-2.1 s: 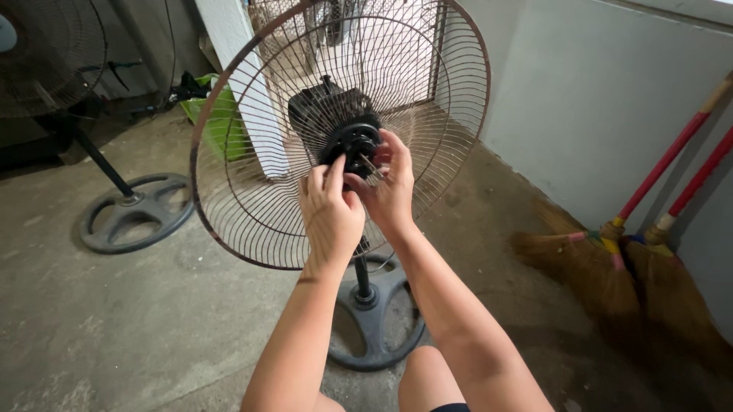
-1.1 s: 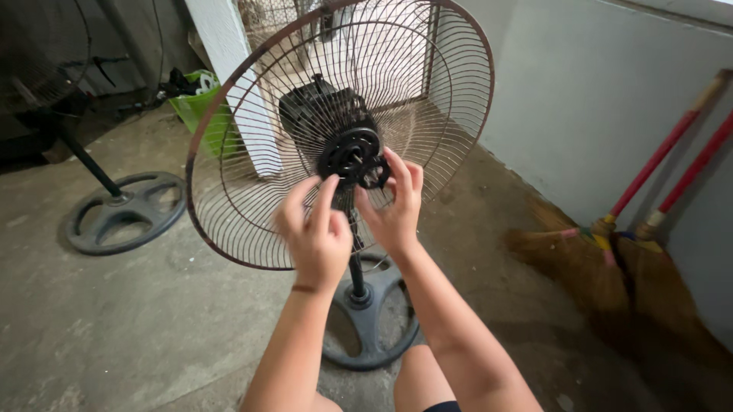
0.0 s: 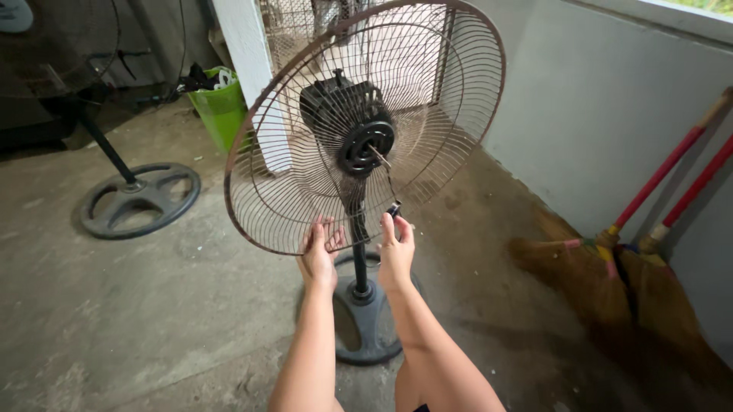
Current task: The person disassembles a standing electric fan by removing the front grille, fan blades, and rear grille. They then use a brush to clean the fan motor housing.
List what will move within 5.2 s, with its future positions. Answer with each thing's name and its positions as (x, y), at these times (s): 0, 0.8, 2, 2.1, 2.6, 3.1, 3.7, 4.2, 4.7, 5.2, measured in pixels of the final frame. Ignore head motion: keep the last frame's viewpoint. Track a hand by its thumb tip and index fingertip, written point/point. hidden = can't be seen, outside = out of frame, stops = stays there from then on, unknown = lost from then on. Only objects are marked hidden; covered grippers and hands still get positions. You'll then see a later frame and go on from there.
round wire rear fan grille: (365, 140) (364, 138) (542, 284) (549, 304) outside outside outside outside outside outside
black plastic lock nut: (394, 211) (396, 210) (534, 366) (558, 397) outside outside hidden hidden hidden hidden
left hand: (317, 226)/(321, 217) (317, 228)/(325, 223) (444, 329)/(450, 327) (450, 346)/(457, 346) outside outside outside outside outside unknown
right hand: (387, 218)/(390, 218) (388, 226)/(395, 225) (515, 358)/(515, 371) (532, 385)/(541, 404) outside outside unknown

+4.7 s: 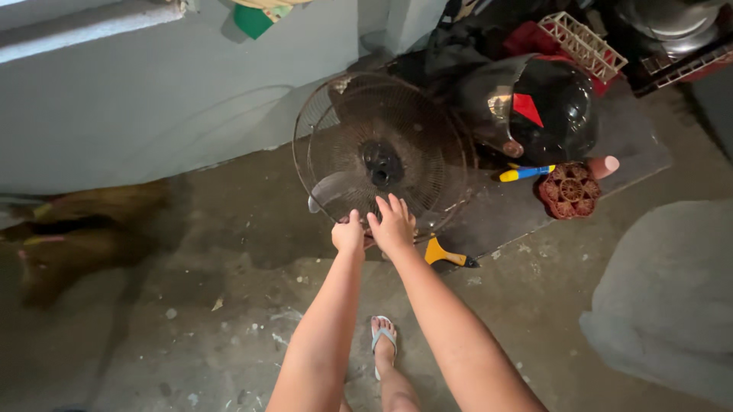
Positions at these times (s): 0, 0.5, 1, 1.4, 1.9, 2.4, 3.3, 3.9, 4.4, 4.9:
yellow-handled paintbrush: (435, 252) (435, 252) (424, 248) (409, 257) (221, 344) outside outside outside outside outside
left hand: (355, 212)/(357, 219) (373, 245)/(359, 231) (369, 262)/(371, 251) (356, 273)/(351, 258) (164, 372)/(181, 374) outside outside outside outside outside
right hand: (369, 217)/(379, 198) (409, 237)/(413, 235) (422, 256)/(426, 240) (421, 256)/(424, 261) (239, 346)/(238, 340) outside outside outside outside outside

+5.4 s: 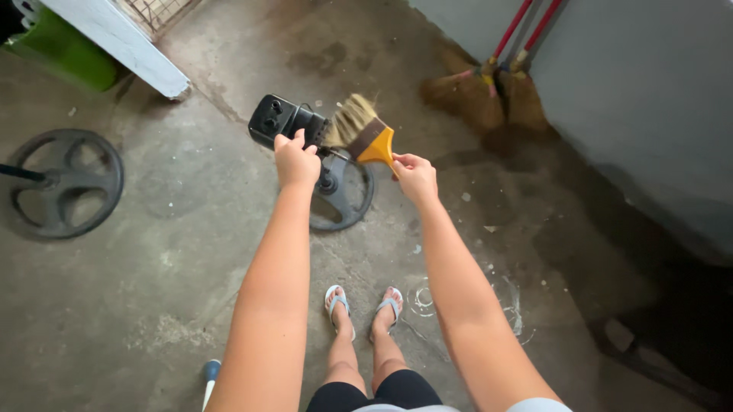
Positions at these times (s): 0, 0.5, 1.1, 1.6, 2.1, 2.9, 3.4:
yellow-handled paintbrush: (374, 144) (369, 166) (366, 163) (359, 182) (354, 168) (270, 156) (267, 169)
black fan motor housing: (287, 125) (291, 134) (280, 160) (273, 166) (273, 178) (288, 174) (284, 179)
left hand: (313, 150)/(302, 132) (324, 143)/(304, 143) (316, 135)/(303, 152) (308, 140)/(298, 160) (273, 185)/(248, 172) (291, 192)/(270, 172) (300, 193)/(252, 170)
right hand: (397, 163)/(396, 156) (389, 182)/(387, 177) (386, 177)/(380, 173) (379, 181)/(380, 188) (372, 161)/(369, 154) (263, 127)/(269, 125) (253, 134)/(258, 131)

